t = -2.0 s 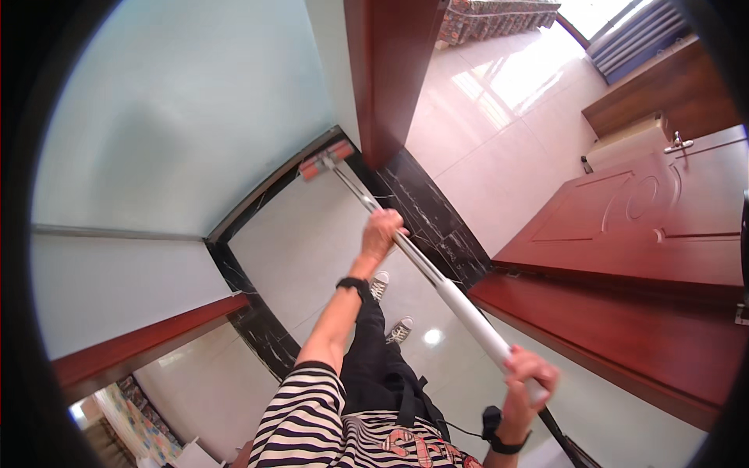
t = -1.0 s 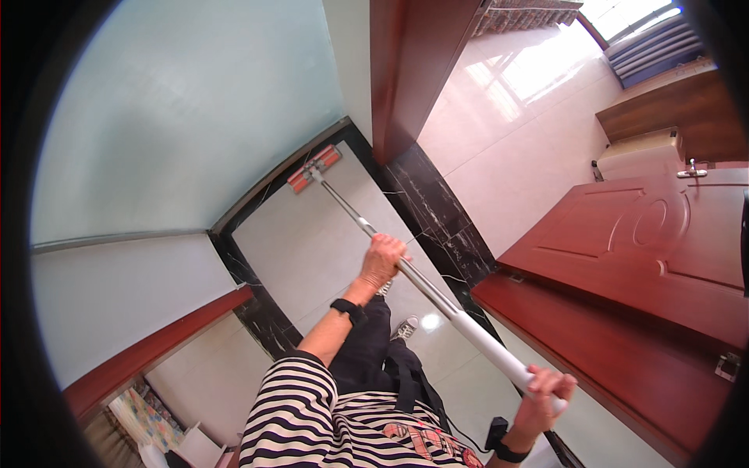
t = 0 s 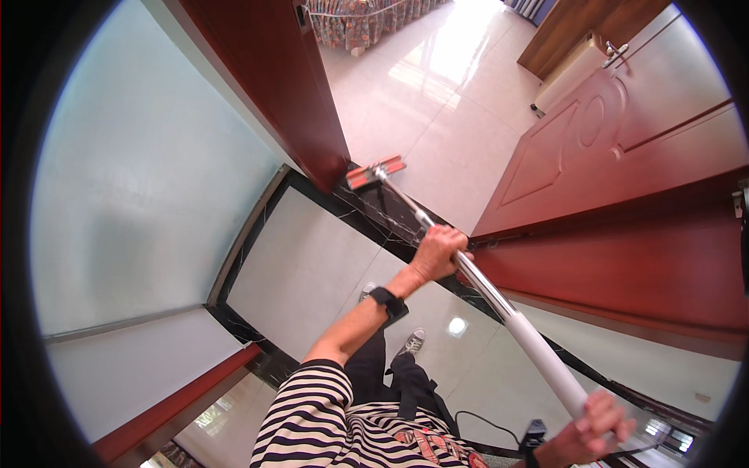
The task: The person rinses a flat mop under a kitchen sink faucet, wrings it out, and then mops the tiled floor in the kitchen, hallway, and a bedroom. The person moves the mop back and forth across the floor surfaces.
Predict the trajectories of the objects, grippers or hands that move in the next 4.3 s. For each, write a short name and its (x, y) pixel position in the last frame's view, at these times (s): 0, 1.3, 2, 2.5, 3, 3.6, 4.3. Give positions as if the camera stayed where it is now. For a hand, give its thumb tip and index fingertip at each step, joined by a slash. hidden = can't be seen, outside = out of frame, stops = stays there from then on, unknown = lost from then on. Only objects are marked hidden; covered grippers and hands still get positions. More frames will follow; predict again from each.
flat mop with orange head: (470, 269) (509, 376) (505, 330) (527, 390) (549, 417) (531, 244) (542, 124)
left hand: (467, 257)/(453, 250) (503, 355)/(489, 349) (493, 302)/(486, 296) (509, 361)/(501, 356) (520, 385)/(523, 380) (514, 249)/(496, 238) (523, 168)/(508, 157)
right hand: (592, 444)/(625, 420) outside/(675, 451) outside/(587, 450) outside unknown

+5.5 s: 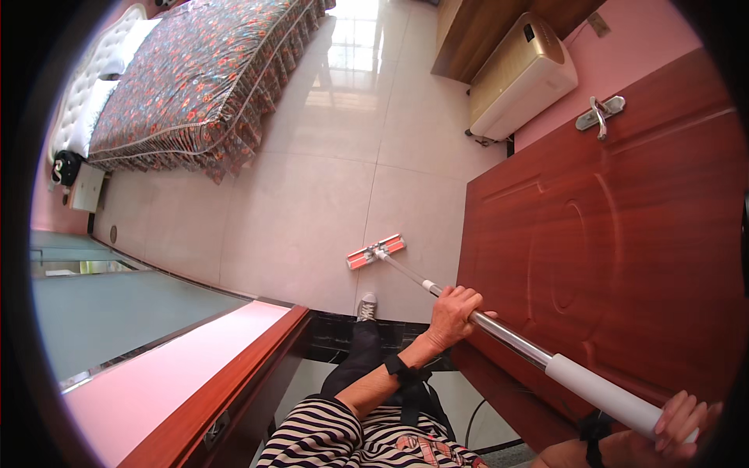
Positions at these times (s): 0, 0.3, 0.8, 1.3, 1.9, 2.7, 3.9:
flat mop with orange head: (491, 326) (462, 290) (394, 126) (415, 184) (365, 151) (399, 88) (411, 17)
left hand: (493, 309)/(474, 306) (469, 271)/(453, 269) (430, 162)/(418, 152) (479, 237)/(463, 229) (401, 195)/(394, 187) (389, 111)/(381, 108) (406, 39)/(401, 33)

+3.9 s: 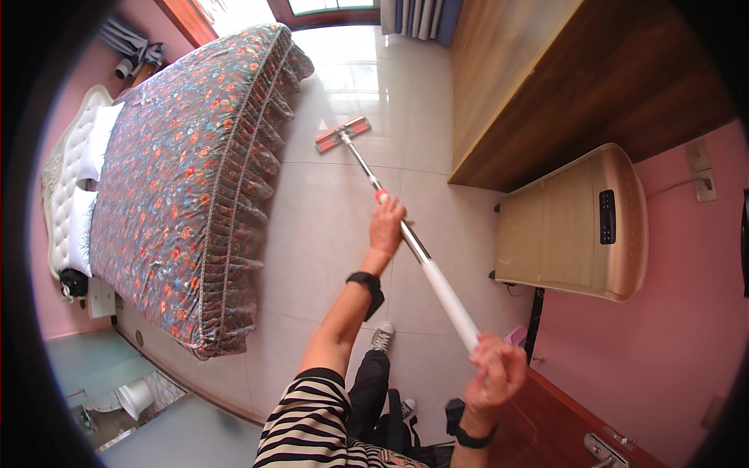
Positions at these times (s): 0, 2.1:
flat mop with orange head: (412, 240) (148, 403)
left hand: (411, 226)/(402, 217) (184, 395)/(180, 393)

